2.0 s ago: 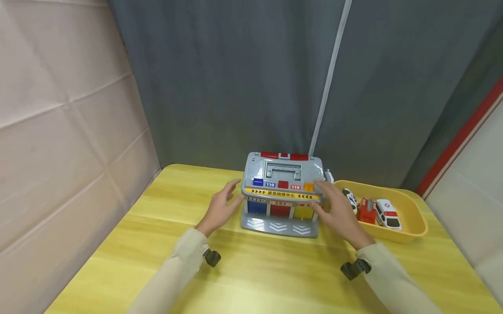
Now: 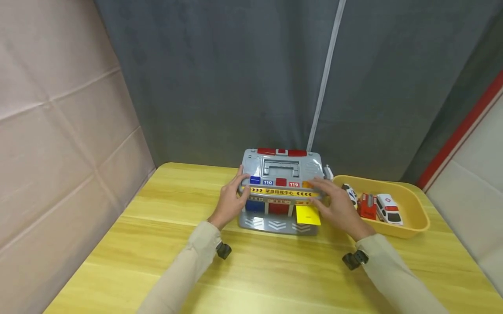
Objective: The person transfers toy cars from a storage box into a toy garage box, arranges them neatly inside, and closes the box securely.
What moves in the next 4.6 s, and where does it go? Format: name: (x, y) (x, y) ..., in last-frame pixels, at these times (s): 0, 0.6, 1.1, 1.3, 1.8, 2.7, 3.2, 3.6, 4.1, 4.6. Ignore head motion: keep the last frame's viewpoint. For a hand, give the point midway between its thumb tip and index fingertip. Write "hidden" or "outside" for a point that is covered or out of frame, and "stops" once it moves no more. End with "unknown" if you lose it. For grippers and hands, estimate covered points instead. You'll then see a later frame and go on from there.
right hand: (309, 191) (314, 192) (339, 189) (353, 189) (379, 190) (392, 198) (395, 204) (394, 207) (391, 213) unknown

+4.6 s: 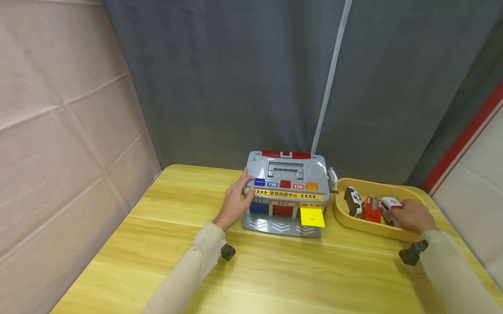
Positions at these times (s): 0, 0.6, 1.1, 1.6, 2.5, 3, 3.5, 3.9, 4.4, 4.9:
white toy ambulance: (393, 209) (394, 211) (395, 209) (396, 204) (366, 227) (343, 242) (325, 246) (318, 242) (310, 235) (308, 232)

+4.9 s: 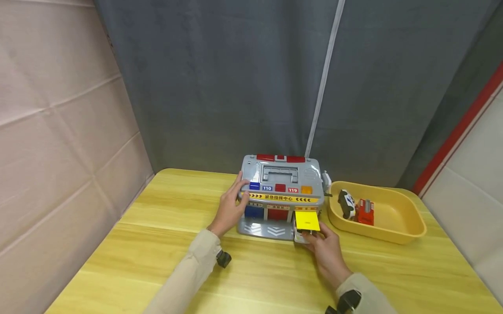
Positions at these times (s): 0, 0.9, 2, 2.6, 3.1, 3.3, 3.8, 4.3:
right hand: (308, 229) (310, 231) (307, 226) (312, 226) (324, 217) (328, 212) (315, 210) unknown

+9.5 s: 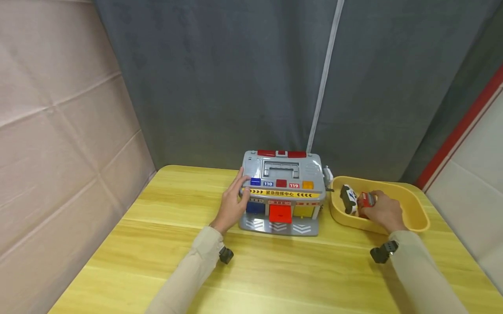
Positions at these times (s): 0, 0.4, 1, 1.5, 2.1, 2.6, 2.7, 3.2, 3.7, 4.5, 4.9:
red toy fire truck: (366, 201) (367, 199) (370, 196) (375, 194) (355, 204) (343, 220) (340, 223) (313, 229) (297, 228) (284, 228) (281, 229)
right hand: (370, 203) (371, 204) (379, 203) (381, 199) (364, 210) (349, 229) (346, 233) (319, 240) (299, 237) (282, 233) (285, 238)

